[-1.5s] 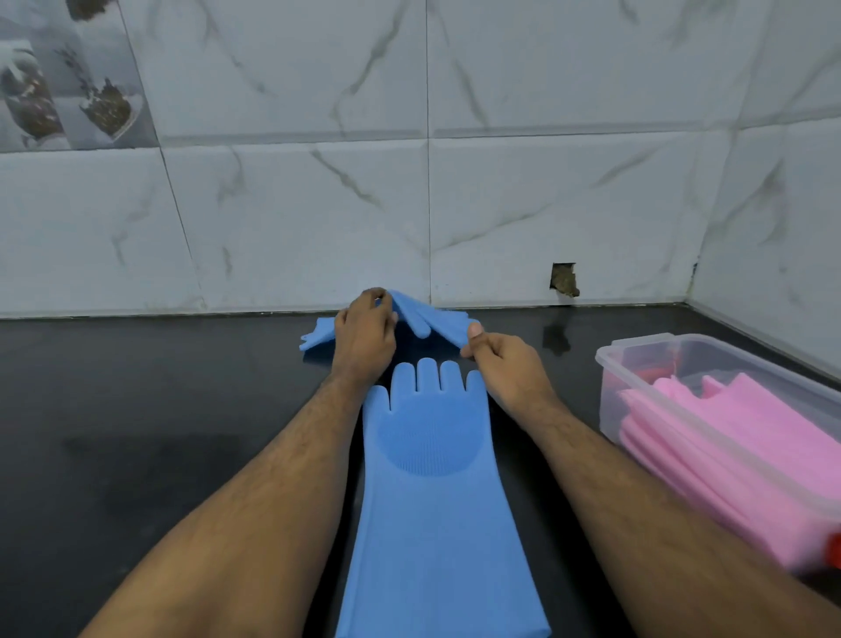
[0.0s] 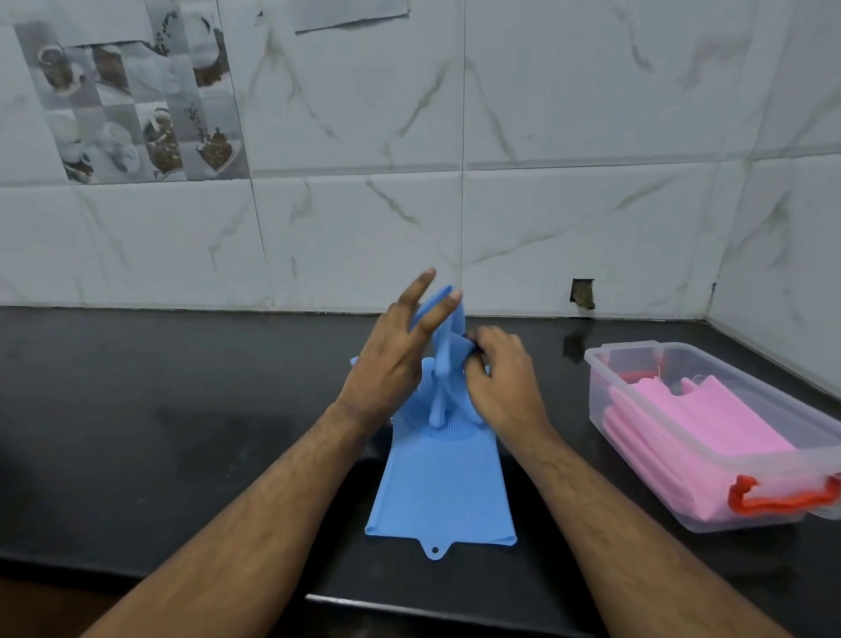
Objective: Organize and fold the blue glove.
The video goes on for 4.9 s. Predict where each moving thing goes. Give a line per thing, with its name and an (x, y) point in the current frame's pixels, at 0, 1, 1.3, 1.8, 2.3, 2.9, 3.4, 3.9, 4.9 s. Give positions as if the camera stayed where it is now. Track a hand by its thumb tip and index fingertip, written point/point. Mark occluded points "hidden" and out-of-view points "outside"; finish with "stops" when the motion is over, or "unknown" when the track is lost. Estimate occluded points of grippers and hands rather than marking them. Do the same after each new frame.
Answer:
blue silicone glove: (443, 353) (446, 361) (410, 375) (452, 412) (459, 445) (458, 447) (454, 451) (452, 452) (461, 460)
blue silicone glove: (442, 480) (442, 480) (442, 480) (442, 480) (442, 480) (442, 480) (442, 480) (442, 480) (466, 546)
left hand: (410, 341)/(452, 292) (435, 317)/(432, 317) (397, 320)/(407, 329) (438, 365)/(443, 373) (430, 375)/(421, 398) (415, 386)/(408, 398) (405, 358)/(390, 394) (404, 358)/(386, 377) (407, 358)/(406, 372)
right hand: (478, 358)/(469, 360) (516, 308)/(460, 319) (434, 343)/(443, 334) (477, 360)/(472, 371) (477, 378)/(481, 334) (484, 370)/(487, 324) (490, 377)/(483, 364) (505, 388)/(485, 364) (493, 374)/(504, 400)

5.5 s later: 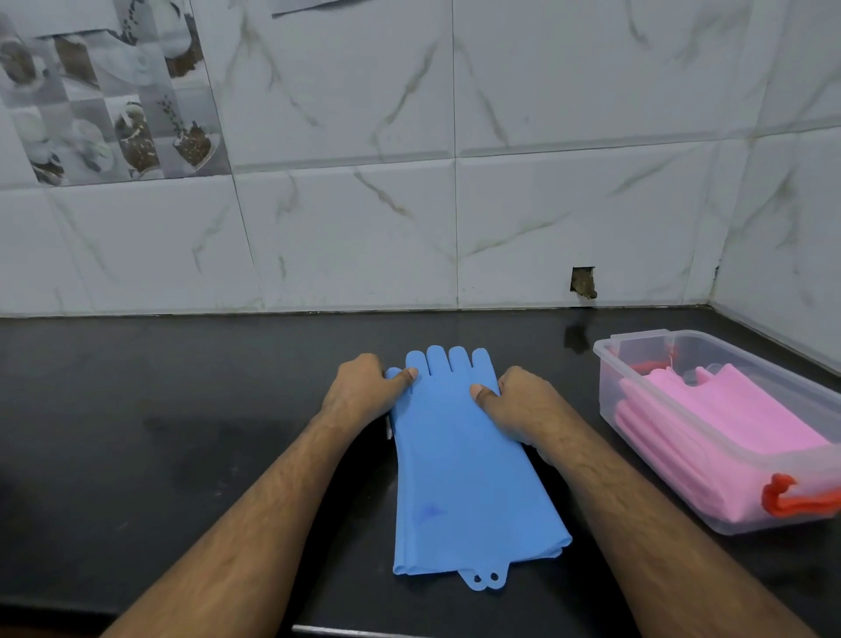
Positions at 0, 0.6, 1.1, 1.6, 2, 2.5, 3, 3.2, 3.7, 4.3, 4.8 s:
blue silicone glove: (464, 468) (474, 457) (476, 458) (462, 445) (471, 417) (474, 433) (446, 386) (425, 361) (441, 370) (457, 359) (474, 349)
blue silicone glove: (473, 566) (495, 542) (508, 549) (484, 539) (505, 489) (504, 507) (490, 431) (465, 385) (460, 388) (470, 371) (489, 360)
left hand: (410, 367)/(378, 389) (402, 367)/(396, 377) (406, 361)/(390, 381) (397, 361)/(384, 374) (398, 369)/(384, 379) (434, 353)/(439, 339) (444, 385)/(460, 389) (440, 391)/(441, 405) (430, 399)/(424, 414) (444, 404)/(436, 386) (456, 368)/(471, 393)
right hand: (476, 382)/(497, 393) (474, 381)/(493, 375) (480, 395)/(503, 406) (474, 405)/(495, 410) (513, 377)/(516, 380) (478, 377)/(502, 400) (490, 333)/(472, 345) (476, 366)/(459, 335) (511, 374)/(495, 344) (496, 323)/(506, 331) (528, 307)/(537, 329)

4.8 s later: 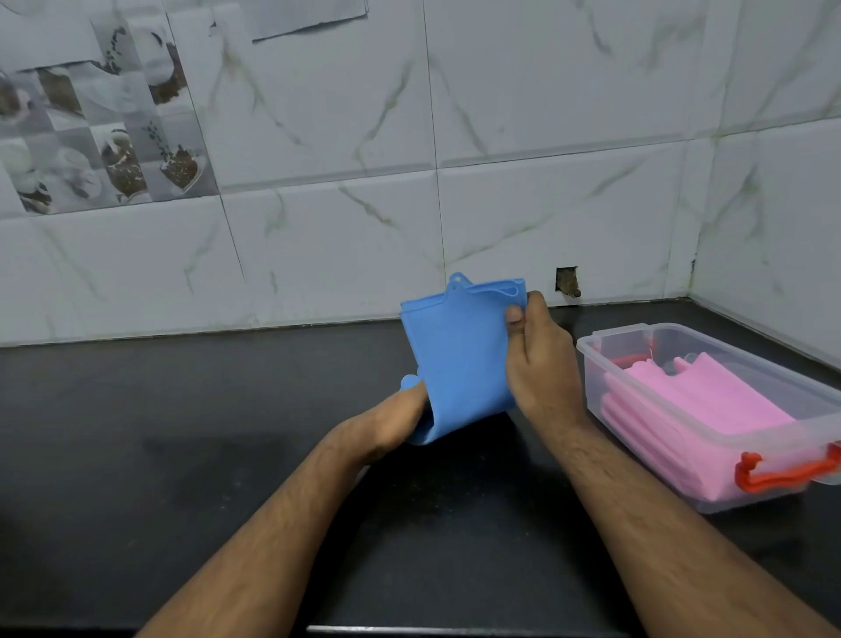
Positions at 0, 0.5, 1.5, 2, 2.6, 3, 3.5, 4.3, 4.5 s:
blue silicone glove: (463, 353) (477, 364) (473, 377) (458, 403) (458, 403) (458, 406) (457, 409) (458, 409) (495, 428)
blue silicone glove: (465, 362) (479, 370) (474, 383) (459, 407) (459, 408) (459, 411) (458, 413) (460, 412) (496, 431)
left hand: (447, 371)/(463, 395) (471, 363)/(456, 347) (448, 349)/(464, 362) (418, 368)/(402, 399) (433, 375)/(403, 408) (438, 376)/(423, 376) (435, 374)/(428, 388) (427, 327)/(456, 354) (457, 356)/(491, 352)
right hand: (511, 309)/(521, 330) (517, 314)/(521, 333) (500, 315)/(507, 321) (492, 361)/(504, 388) (501, 365)/(506, 379) (493, 368)/(521, 364) (483, 356)/(507, 372) (465, 344)/(465, 354) (473, 349)/(479, 356)

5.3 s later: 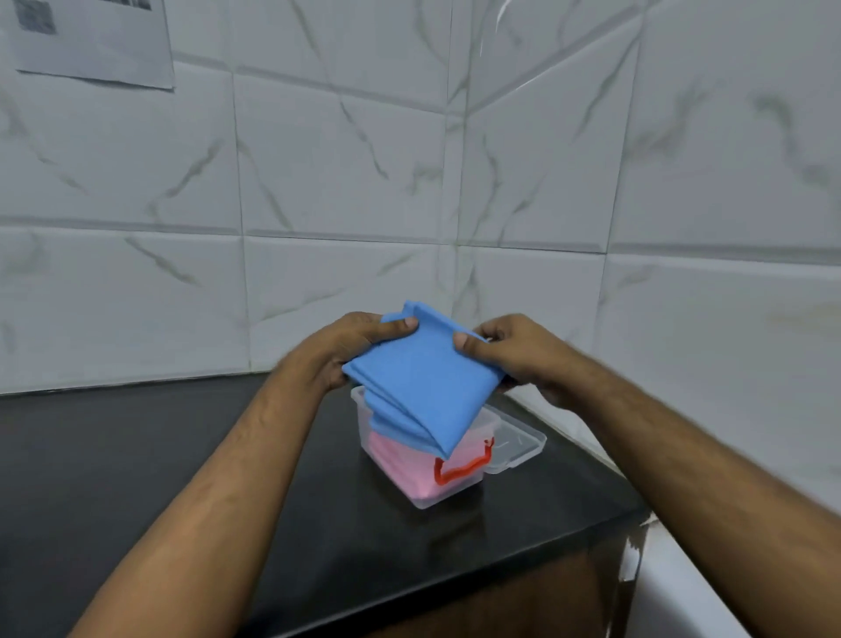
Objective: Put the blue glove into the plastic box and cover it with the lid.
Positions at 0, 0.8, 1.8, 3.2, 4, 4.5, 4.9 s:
blue silicone glove: (424, 378) (431, 401) (427, 409) (413, 425) (411, 432) (411, 432) (424, 429)
blue silicone glove: (426, 380) (432, 403) (427, 411) (413, 426) (411, 432) (411, 432) (424, 429)
left hand: (416, 325)/(415, 342) (410, 361)/(398, 363) (390, 379)/(391, 381) (387, 383)/(392, 384) (394, 399)/(400, 384) (364, 413)/(391, 414) (360, 410)/(394, 409)
right hand: (455, 339)/(466, 360) (466, 383)/(472, 398) (465, 386)/(464, 382) (436, 416)/(445, 392) (411, 422)/(403, 392) (409, 442)/(405, 397) (432, 409)/(412, 390)

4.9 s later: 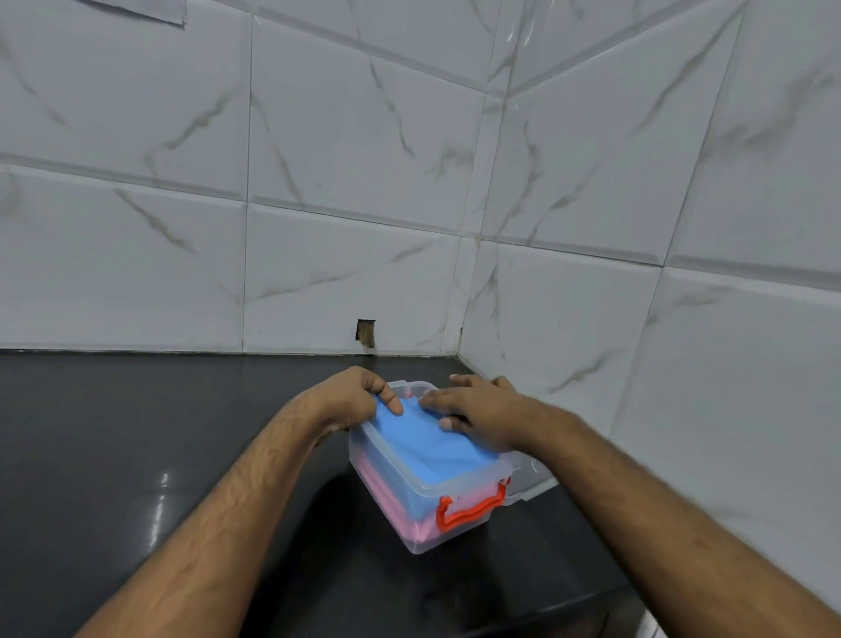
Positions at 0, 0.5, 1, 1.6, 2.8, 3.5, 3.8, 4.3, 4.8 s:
blue silicone glove: (428, 445) (430, 448) (426, 445) (430, 417) (403, 396) (392, 389) (398, 390) (402, 380) (402, 378)
blue silicone glove: (428, 445) (430, 448) (426, 445) (430, 417) (403, 396) (392, 389) (398, 390) (402, 380) (402, 378)
clear plastic box with red handles: (428, 471) (428, 471) (428, 471) (435, 455) (388, 420) (398, 421) stops
clear plastic lid: (530, 479) (530, 479) (530, 479) (530, 479) (530, 479) (530, 479) (530, 479) (525, 448) (526, 435)
left hand: (358, 413)/(397, 417) (357, 410)/(400, 421) (364, 410)/(392, 426) (393, 365)/(394, 385) (380, 393)/(391, 370) (368, 383)/(359, 404) (369, 380)/(373, 401) (440, 413)/(425, 418) (441, 424)/(426, 418)
right hand: (440, 422)/(419, 397) (482, 455)/(436, 407) (467, 455)/(428, 411) (479, 407)/(473, 399) (421, 399)/(407, 378) (414, 407)/(420, 381) (425, 375)/(427, 370) (457, 458)/(483, 463) (491, 393)/(498, 409)

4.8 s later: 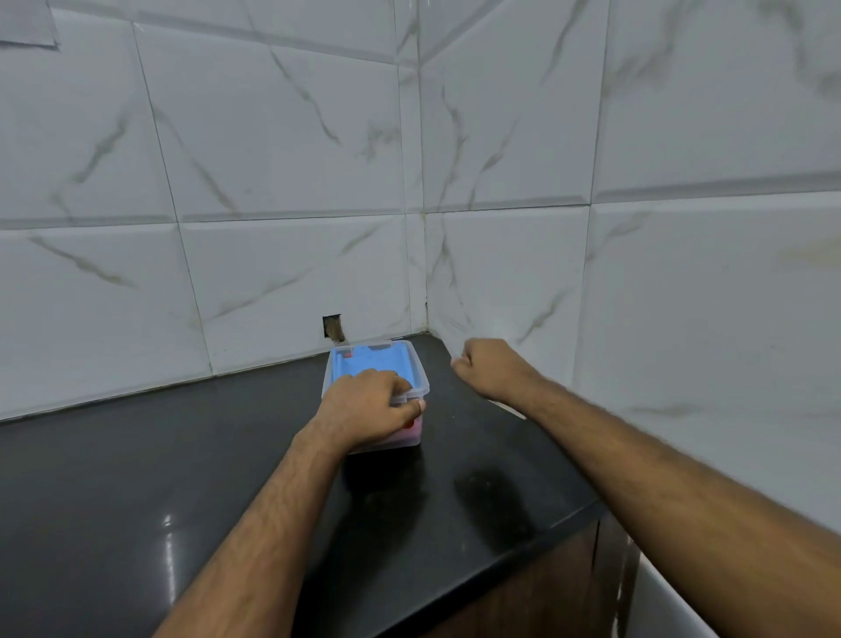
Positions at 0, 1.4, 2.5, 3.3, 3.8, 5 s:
blue silicone glove: (374, 362) (374, 374) (374, 374) (374, 374) (374, 374) (454, 358)
blue silicone glove: (374, 362) (374, 374) (374, 374) (374, 374) (374, 374) (454, 358)
clear plastic box with red handles: (377, 395) (377, 395) (377, 395) (377, 395) (377, 395) (464, 386)
clear plastic lid: (484, 381) (373, 364) (369, 367) (376, 368) (376, 369) (454, 351)
left hand: (420, 395)/(406, 394) (329, 371)/(319, 383) (317, 377)/(323, 373) (330, 375)/(338, 375) (331, 375)/(344, 384) (448, 421)/(444, 362)
right hand: (461, 356)/(470, 370) (412, 347)/(418, 363) (387, 342)/(405, 353) (417, 359)/(407, 356) (412, 350)/(415, 356) (488, 363)/(478, 358)

